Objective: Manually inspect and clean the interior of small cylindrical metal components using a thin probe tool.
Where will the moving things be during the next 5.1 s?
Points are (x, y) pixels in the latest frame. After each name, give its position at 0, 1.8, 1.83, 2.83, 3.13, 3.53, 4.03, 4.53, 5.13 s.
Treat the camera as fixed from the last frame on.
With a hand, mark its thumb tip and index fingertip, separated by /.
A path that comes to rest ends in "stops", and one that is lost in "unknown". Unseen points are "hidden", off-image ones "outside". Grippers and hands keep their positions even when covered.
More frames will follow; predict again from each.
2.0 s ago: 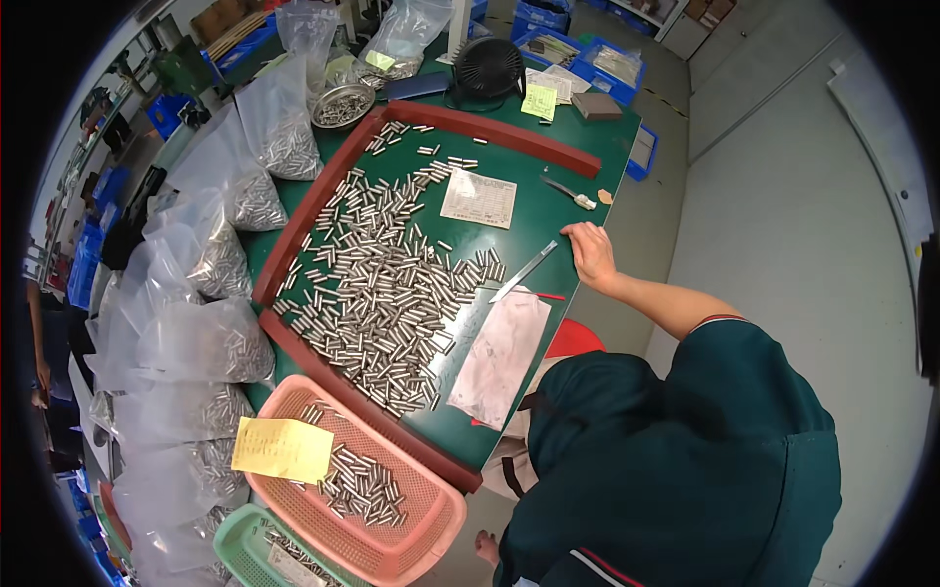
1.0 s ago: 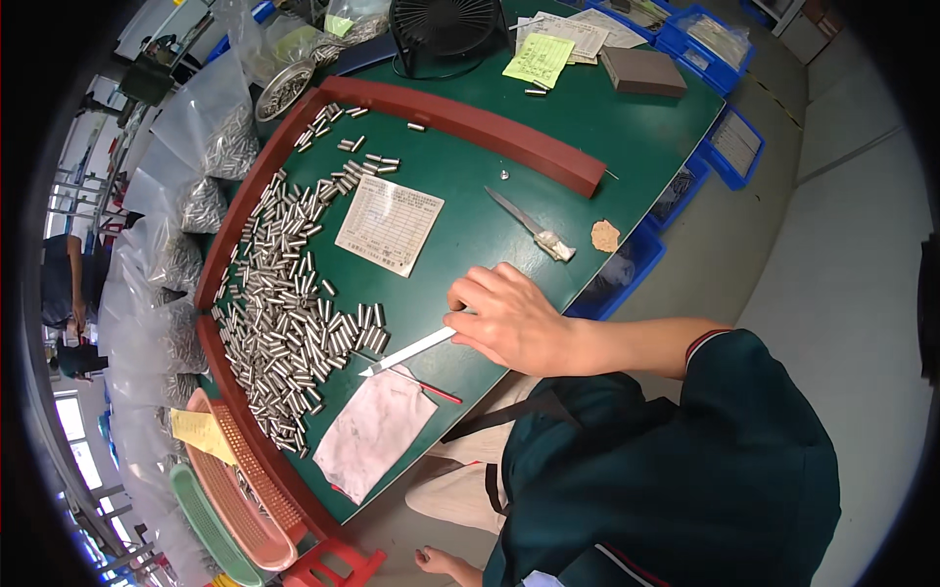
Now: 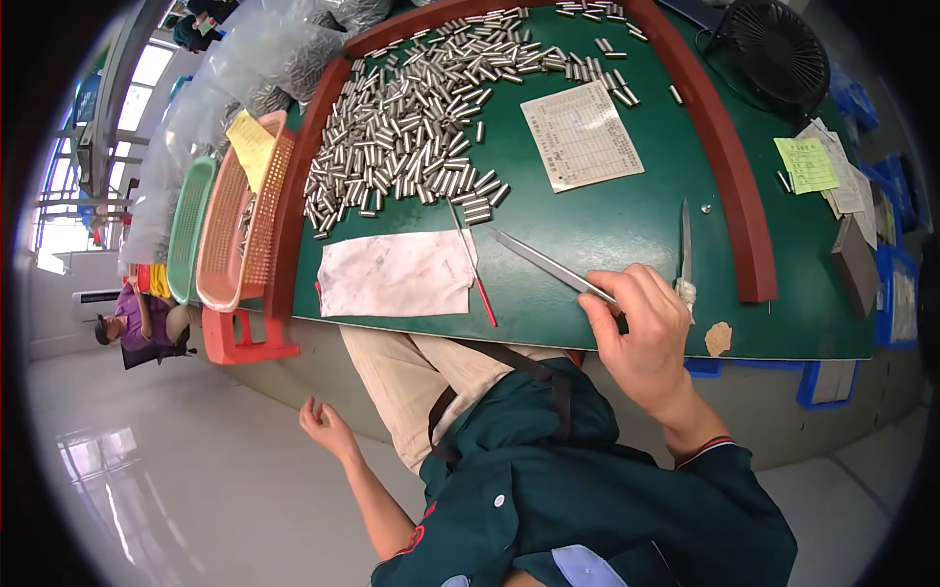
flat pointed steel blade: (562, 273) (527, 228) (518, 233) (328, 380) (327, 382) (327, 386) stops
left hand: (320, 409)/(308, 400) (364, 227)/(361, 215) (358, 228)/(354, 215) (314, 390)/(315, 383) (313, 392)/(313, 385) stops
right hand: (587, 304)/(599, 292) (539, 279)/(531, 253) (530, 281)/(519, 257) (360, 380)/(331, 373) (358, 382)/(331, 375) (355, 387)/(330, 378) (357, 386)/(331, 381) (361, 386)/(334, 379) (356, 394)/(332, 383)

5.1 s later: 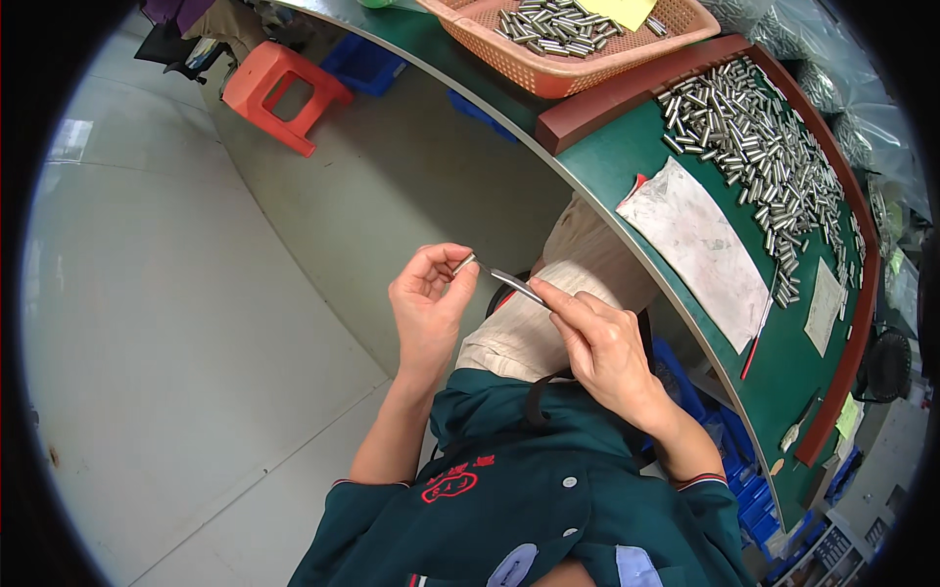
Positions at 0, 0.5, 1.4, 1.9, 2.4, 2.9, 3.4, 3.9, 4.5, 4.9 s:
flat pointed steel blade: (526, 289) (526, 292) (543, 293) (539, 285) (534, 290) (535, 287) (552, 280) (529, 285) stops
small metal cylinder: (463, 264) (466, 265) (488, 267) (492, 268) (492, 267) (496, 270) (501, 280) (495, 273) stops
left hand: (470, 269)/(466, 255) (465, 268)/(464, 257) (479, 273)/(466, 246) (479, 270)/(474, 246) (481, 273)/(475, 249) (486, 278)/(475, 251) (487, 275)/(502, 261) (485, 277)/(499, 268) unknown
right hand: (554, 318)/(537, 282) (549, 320)/(537, 288) (558, 311)/(548, 278) (561, 302)/(546, 271) (554, 308)/(535, 280) (551, 304)/(536, 276) (561, 292)/(552, 276) (548, 294)/(532, 276) stops

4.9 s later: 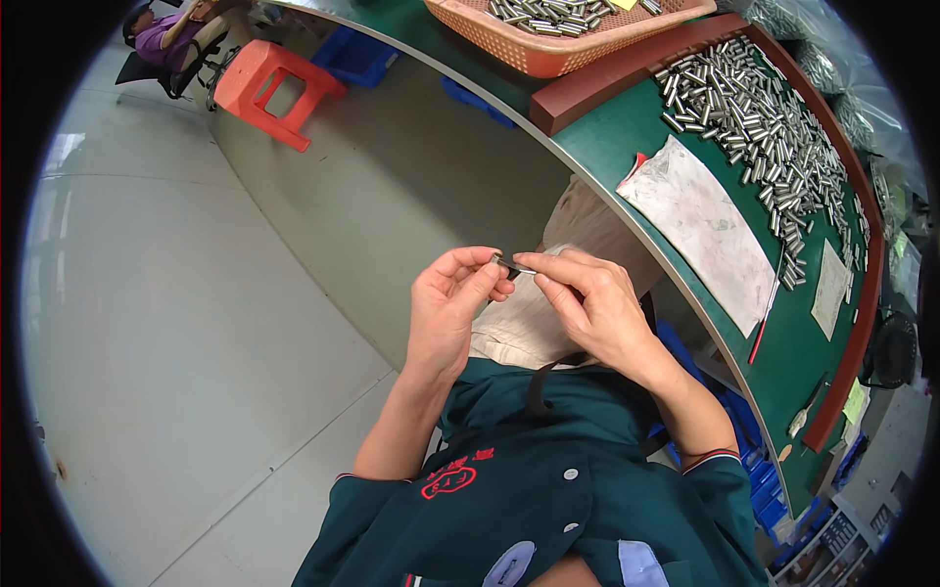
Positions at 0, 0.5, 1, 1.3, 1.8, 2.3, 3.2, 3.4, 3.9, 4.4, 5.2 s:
small metal cylinder: (496, 258) (490, 254) (489, 254) (491, 255) (488, 257) (489, 259) (478, 264) stops
left hand: (488, 266)/(493, 254) (485, 266)/(487, 253) (480, 263)/(485, 250) (484, 265)/(490, 252) (485, 265)/(490, 251) (488, 267)/(489, 254) (483, 271)/(479, 256) (483, 270)/(478, 256) (480, 275)/(476, 261) (474, 273)/(470, 259) (474, 277)/(467, 265)
right hand: (544, 279)/(525, 260) (535, 277)/(520, 254) (530, 290)/(506, 254) (535, 291)/(508, 250) (541, 294)/(500, 256) (546, 294)/(503, 258) (537, 295)/(498, 258) (534, 295)/(497, 259) (533, 290)/(501, 251) (523, 302)/(496, 255) (516, 298)/(486, 248)

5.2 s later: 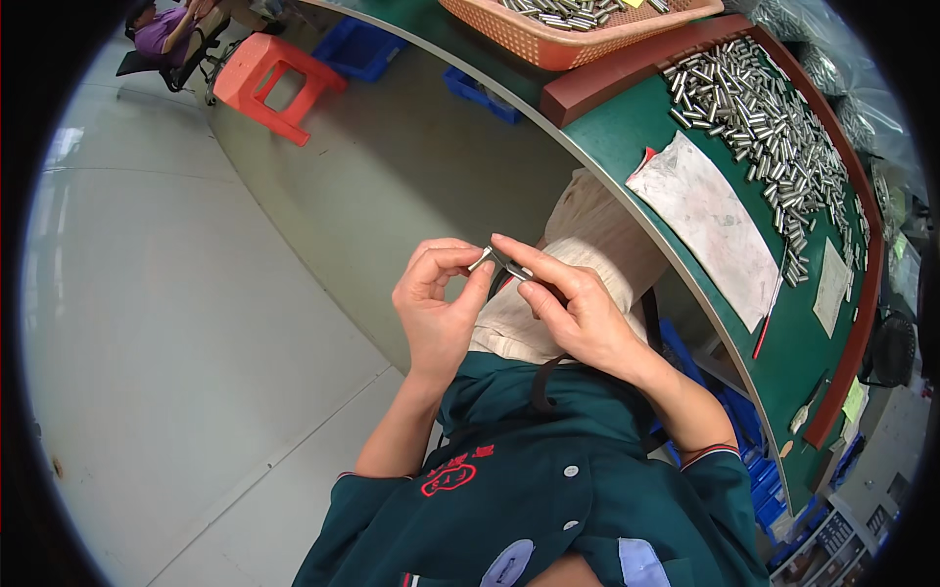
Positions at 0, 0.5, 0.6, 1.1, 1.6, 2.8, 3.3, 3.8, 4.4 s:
flat pointed steel blade: (521, 273) (517, 256) (514, 255) (503, 266) (501, 264) (491, 262) (498, 263) (506, 264) (496, 231)
small metal cylinder: (480, 258) (476, 255) (475, 248) (461, 247) (466, 247) (471, 245) (472, 251) (470, 248) (449, 244)
left hand: (482, 268)/(475, 255) (477, 262)/(471, 245) (466, 254)/(464, 240) (441, 240)/(463, 234) (446, 242)/(469, 236) (457, 250)/(470, 240) (460, 257)/(476, 241) (454, 253)/(473, 239) (433, 241)/(458, 227)
right hand: (524, 290)/(495, 239) (518, 271)/(508, 215) (514, 273)/(506, 225) (505, 281)/(485, 238) (505, 279)/(481, 230) (513, 281)/(479, 240) (528, 285)/(479, 247) (516, 277)/(485, 238) (498, 243)/(470, 211)

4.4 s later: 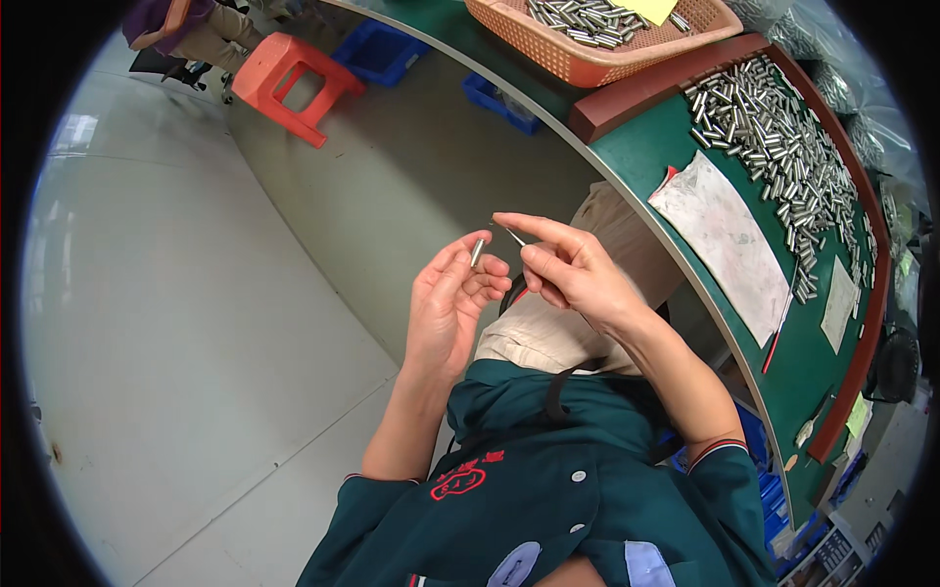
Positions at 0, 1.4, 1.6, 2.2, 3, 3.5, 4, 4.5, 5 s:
flat pointed steel blade: (521, 242) hidden (780, 345) (839, 428) (838, 374) (831, 373) (823, 379) (732, 500) (748, 475)
small metal cylinder: (476, 252) (491, 238) (552, 219) (692, 200) (730, 213) (736, 205) hidden hidden hidden
left hand: (460, 249)/(484, 236) (499, 235)/(497, 220) (541, 210)/(545, 197) (695, 193)/(698, 187) (730, 201)/(731, 193) (740, 184)/(740, 180) (716, 170)/(719, 163) (737, 170)/(736, 163) (740, 160)/(739, 153)
right hand: (523, 254)/(497, 220) (620, 315)/(620, 278) (769, 369)/(793, 334) (854, 413)/(855, 397) (828, 380)/(824, 362) (823, 378)/(823, 360) (804, 399)/(831, 382) (724, 498)/(729, 498) (747, 472)/(750, 468)

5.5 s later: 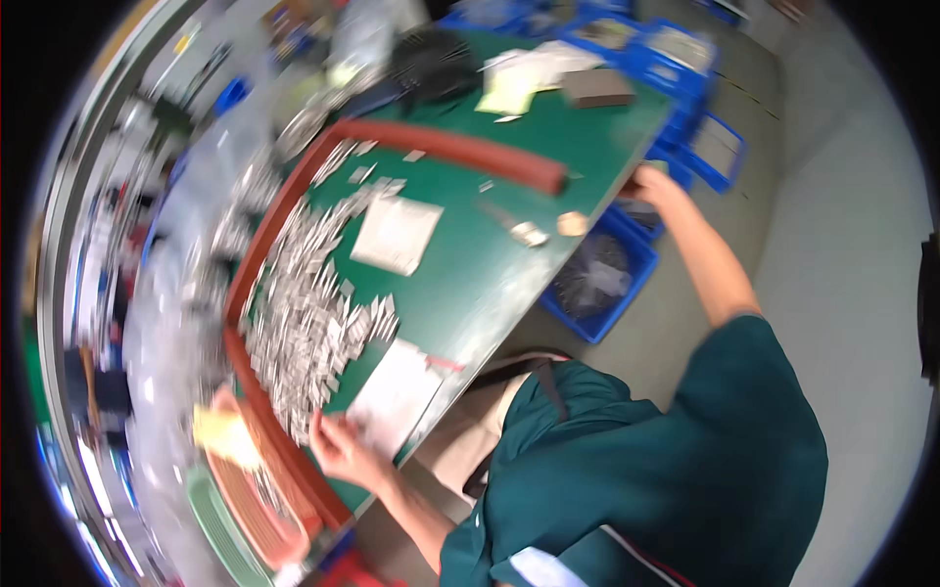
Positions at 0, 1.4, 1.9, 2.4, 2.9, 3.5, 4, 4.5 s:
small metal cylinder: hidden (348, 408) (351, 406) (354, 405) (355, 405) (340, 437) stops
thin red-handled probe: (426, 358) (362, 364) (326, 416) (328, 414) (333, 415) (335, 458) (337, 473) (330, 450)
left hand: (322, 417)/(317, 407) (355, 416)/(346, 413) unknown
right hand: (616, 164)/(610, 168) (397, 352)/(396, 339) (358, 413)/(348, 401) (358, 415)/(351, 401) (358, 431)/(354, 411) (372, 473)/(349, 467) (381, 482)/(357, 478) (365, 461)/(347, 451)

